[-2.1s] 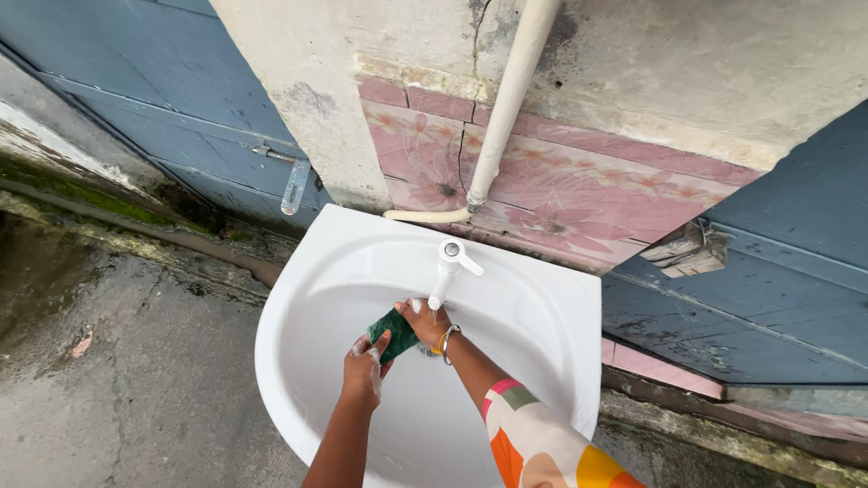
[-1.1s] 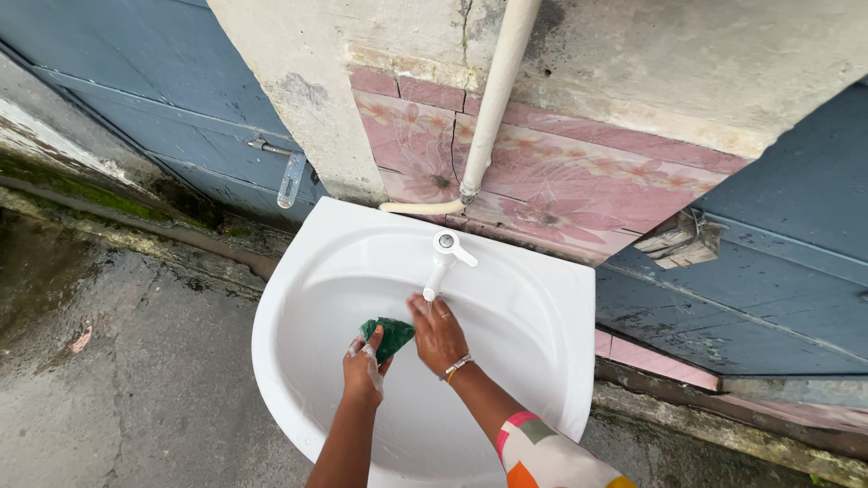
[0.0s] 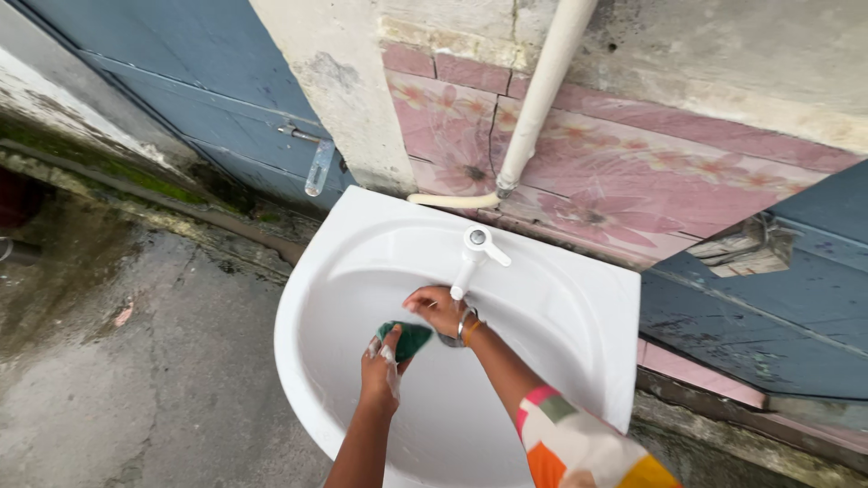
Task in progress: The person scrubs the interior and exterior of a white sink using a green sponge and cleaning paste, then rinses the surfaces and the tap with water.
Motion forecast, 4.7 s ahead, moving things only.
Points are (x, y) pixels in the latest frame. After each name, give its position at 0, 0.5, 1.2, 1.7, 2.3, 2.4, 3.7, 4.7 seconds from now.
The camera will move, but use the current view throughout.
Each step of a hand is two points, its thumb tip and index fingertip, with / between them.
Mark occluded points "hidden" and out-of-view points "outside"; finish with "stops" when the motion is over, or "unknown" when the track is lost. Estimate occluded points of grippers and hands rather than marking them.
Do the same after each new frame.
green scrub sponge: (406, 338) (447, 325) (465, 330) (458, 330) (448, 329) (447, 325) (535, 294) (535, 294)
left hand: (393, 329)/(397, 330) (444, 312)/(446, 310) (463, 317)/(466, 311) (467, 306)/(456, 321) (435, 326)/(437, 321) (430, 327)/(431, 322) (444, 311)/(456, 307) (436, 311)/(447, 307)
right hand: (412, 306)/(409, 304) (472, 320)/(468, 322) (485, 332)/(494, 327) (489, 334)/(485, 327) (461, 322)/(462, 319) (459, 318)/(459, 315) (497, 325)/(496, 309) (436, 342)/(423, 333)

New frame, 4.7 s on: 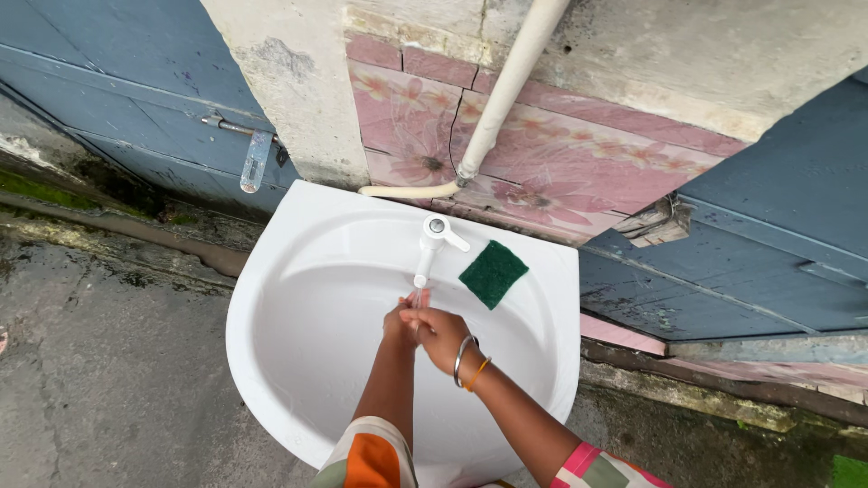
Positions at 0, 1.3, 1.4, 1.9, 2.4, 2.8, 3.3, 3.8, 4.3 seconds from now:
left hand: (397, 299)/(407, 294) (405, 300)/(415, 304) (409, 315)/(421, 316) (398, 124)/(437, 106) (378, 290)/(388, 279) (383, 288)/(410, 291) (415, 325)/(445, 317) (415, 290)/(449, 277) (379, 307)/(411, 291)
right hand: (410, 328)/(395, 321) (428, 300)/(422, 303) (434, 315)/(427, 317) (555, 123)/(512, 103) (442, 303)/(433, 296) (421, 288)/(413, 288) (459, 319)/(455, 316) (563, 58)/(554, 59) (489, 129)/(510, 135)

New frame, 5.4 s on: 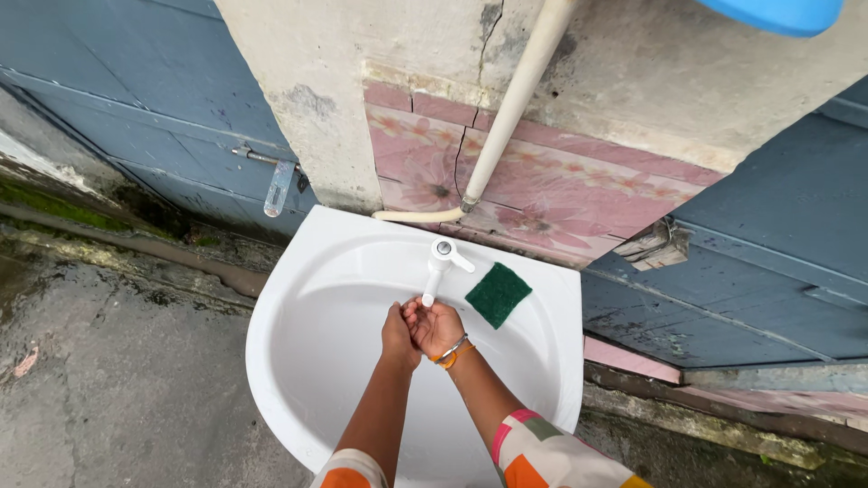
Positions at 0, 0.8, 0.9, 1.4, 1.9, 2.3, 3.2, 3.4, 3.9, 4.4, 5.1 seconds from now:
left hand: (395, 305)/(409, 308) (414, 325)/(431, 315) (415, 322)/(431, 312) (403, 322)/(419, 312) (398, 307)/(413, 309) (405, 302)/(413, 305) (549, 222)/(575, 220) (488, 308)/(513, 301) (392, 318)/(407, 315) (412, 355)/(425, 351) (376, 292)/(400, 276)
right hand: (424, 302)/(419, 303) (551, 239)/(527, 231) (590, 192)/(560, 190) (517, 305)/(508, 298) (426, 300)/(417, 300) (423, 302)/(418, 301) (691, 230)/(653, 219) (572, 310)/(553, 302) (422, 306)/(412, 306) (436, 351)/(432, 355) (494, 289)/(477, 272)

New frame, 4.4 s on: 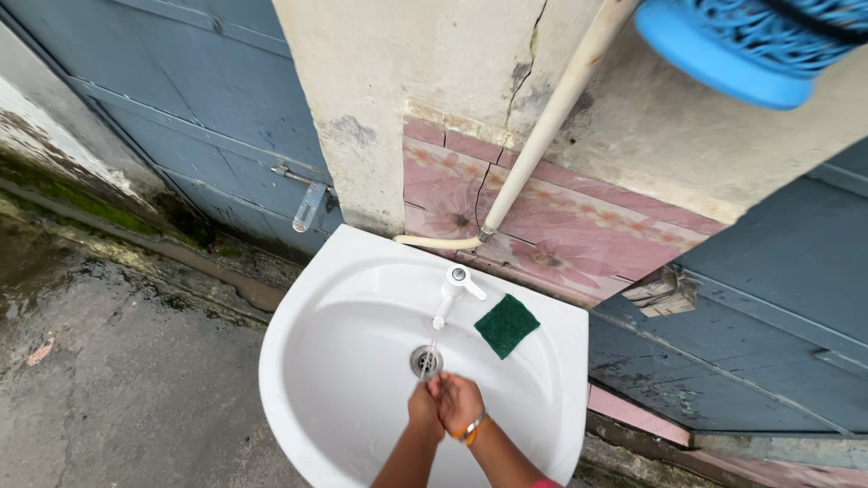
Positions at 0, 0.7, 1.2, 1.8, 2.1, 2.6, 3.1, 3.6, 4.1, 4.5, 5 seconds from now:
left hand: (423, 375)/(436, 372) (397, 308)/(419, 296) (396, 325)/(428, 330) (396, 330)/(401, 327) (407, 327)/(415, 325) (414, 322)/(435, 344) (416, 335)/(423, 328) (417, 320)/(435, 316) (359, 338)/(374, 332) (333, 348)/(348, 338) (343, 360)/(359, 351)
right hand: (447, 373)/(442, 376) (507, 314)/(492, 297) (433, 343)/(424, 337) (415, 325)/(420, 345) (448, 334)/(438, 336) (472, 366)/(466, 360) (455, 340)/(442, 337) (441, 324)/(432, 320) (437, 333)/(433, 329) (401, 264)/(387, 256) (443, 323)/(436, 318)

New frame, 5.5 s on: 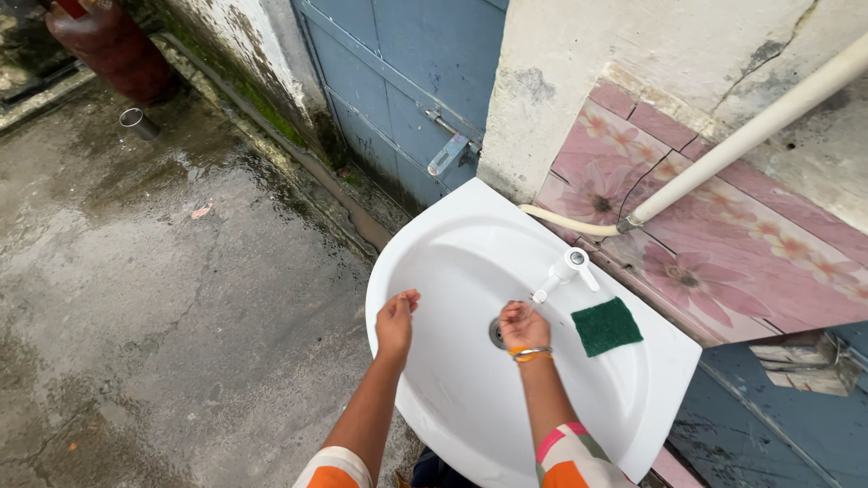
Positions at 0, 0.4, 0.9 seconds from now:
left hand: (403, 297)/(417, 295) (396, 294)/(409, 291) (448, 306)/(460, 304)
right hand: (525, 302)/(518, 296) (471, 249)/(459, 241) (525, 297)/(520, 294)

